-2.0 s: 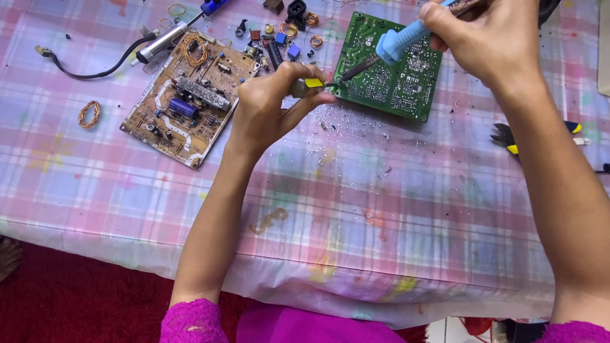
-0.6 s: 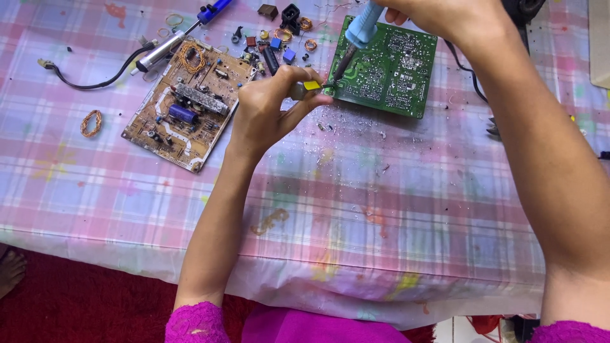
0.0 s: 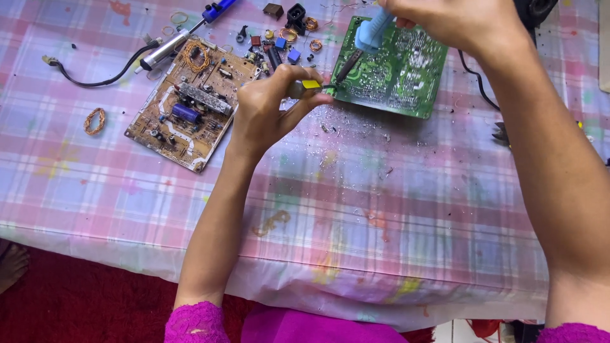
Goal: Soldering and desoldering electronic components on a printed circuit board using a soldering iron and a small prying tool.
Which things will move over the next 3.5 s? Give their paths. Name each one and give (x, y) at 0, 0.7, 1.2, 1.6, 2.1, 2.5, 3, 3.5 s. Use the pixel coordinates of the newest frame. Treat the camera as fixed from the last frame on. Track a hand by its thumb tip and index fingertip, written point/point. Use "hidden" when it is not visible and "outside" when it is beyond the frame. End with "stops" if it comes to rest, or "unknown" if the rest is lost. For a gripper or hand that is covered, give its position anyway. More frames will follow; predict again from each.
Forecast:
light blue soldering iron: (376, 30) (408, 41) (414, 43) (411, 46) (408, 46) (403, 46) (378, 39) (373, 39)
right hand: (395, 6)/(409, 25) (437, 5)/(447, 12) (449, 3)/(463, 17) (446, 9)/(459, 17) (440, 7)/(452, 18) (428, 8)/(441, 17) (388, 16)/(416, 28) (385, 11)/(410, 24)

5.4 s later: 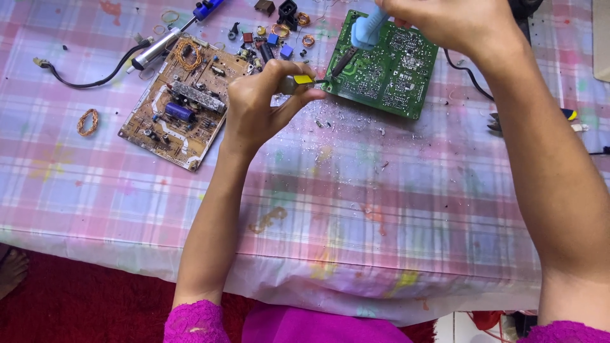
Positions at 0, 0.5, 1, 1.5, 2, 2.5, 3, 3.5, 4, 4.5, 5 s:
light blue soldering iron: hidden (405, 58) (431, 68) (425, 73) (416, 80) (417, 82) (396, 114) (390, 122) (386, 122) (386, 110) (386, 122)
yellow-handled screwdriver: (303, 80) (302, 76) (294, 70) (295, 71) (288, 68) (286, 67) (293, 72) stops
left hand: (323, 97)/(301, 73) (322, 94)/(302, 71) (315, 87)/(292, 64) (316, 88)/(291, 66) (311, 82)/(284, 62) (311, 80)/(284, 61) (316, 86)/(290, 66) (318, 89)/(293, 68) stops

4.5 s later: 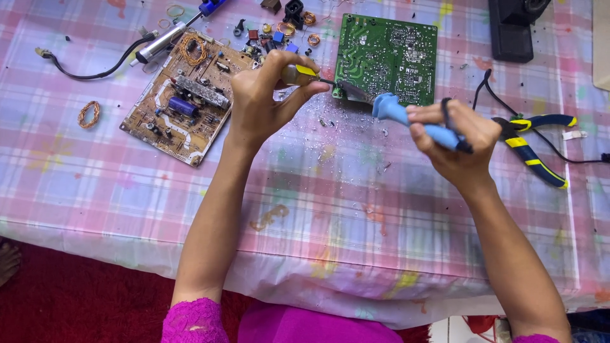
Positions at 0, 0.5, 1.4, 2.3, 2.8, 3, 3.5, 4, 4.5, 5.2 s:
light blue soldering iron: (393, 110) (392, 122) (401, 112) (418, 94) stops
right hand: (413, 121)/(415, 121) (408, 142)/(409, 139) (430, 122)/(428, 121) (459, 92)/(453, 98) stops

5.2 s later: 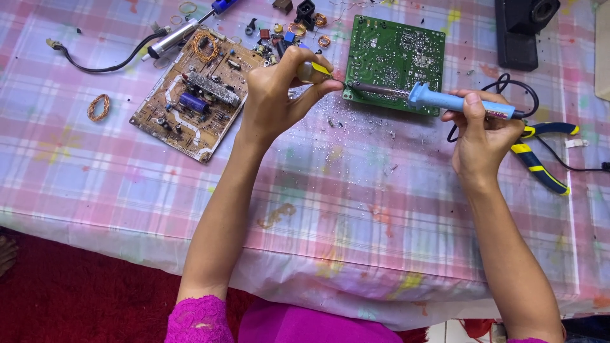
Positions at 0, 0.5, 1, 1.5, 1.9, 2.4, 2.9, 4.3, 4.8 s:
light blue soldering iron: (428, 96) (429, 89) (412, 52) (422, 49) (427, 54) (433, 75) (434, 92) (388, 27) (438, 99)
right hand: (470, 94)/(463, 100) (473, 78)/(467, 88) (448, 10)/(445, 27) (461, 8)/(459, 23) (469, 22)/(462, 35) (474, 55)/(469, 63) (479, 84)/(470, 95) outside (481, 95)/(473, 101)

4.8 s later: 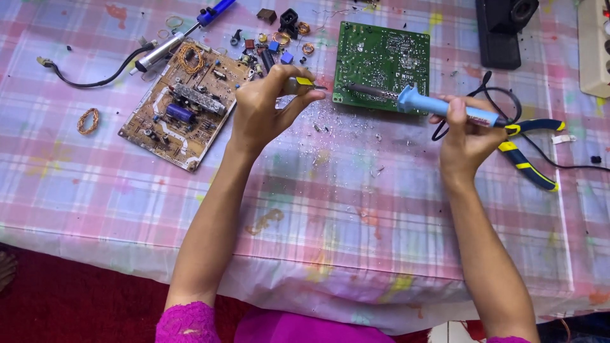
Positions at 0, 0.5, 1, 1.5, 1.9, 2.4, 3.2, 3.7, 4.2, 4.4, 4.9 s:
light blue soldering iron: (417, 101) (412, 106) (407, 111) (380, 133) (376, 133) (399, 119) (413, 110) (413, 103) stops
right hand: (456, 95)/(450, 102) (449, 104)/(442, 107) (441, 110)/(435, 113) (388, 153)/(390, 151) (384, 157)/(385, 152) (429, 125)/(425, 128) (455, 110)/(446, 115) (456, 100)/(448, 108) (459, 97)/(448, 104) (459, 96)/(449, 104) (454, 93)/(447, 103)

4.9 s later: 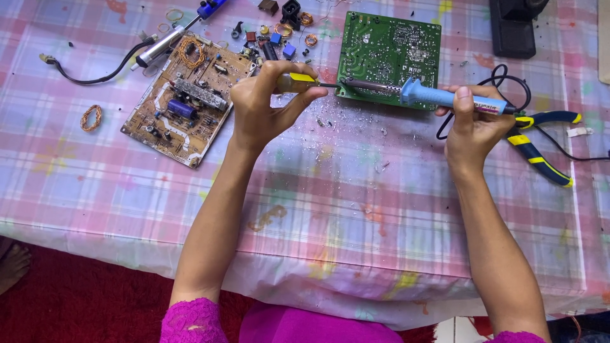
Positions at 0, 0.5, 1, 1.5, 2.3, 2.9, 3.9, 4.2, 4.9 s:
light blue soldering iron: (419, 93) (423, 80) (427, 71) (424, 54) stops
right hand: (463, 86)/(456, 96) (468, 68)/(462, 78) (471, 51)/(470, 63) (467, 25)/(457, 43) (466, 27)/(453, 40) (474, 18)/(456, 39) (468, 24)/(460, 43) (470, 20)/(463, 38) (475, 18)/(468, 36)

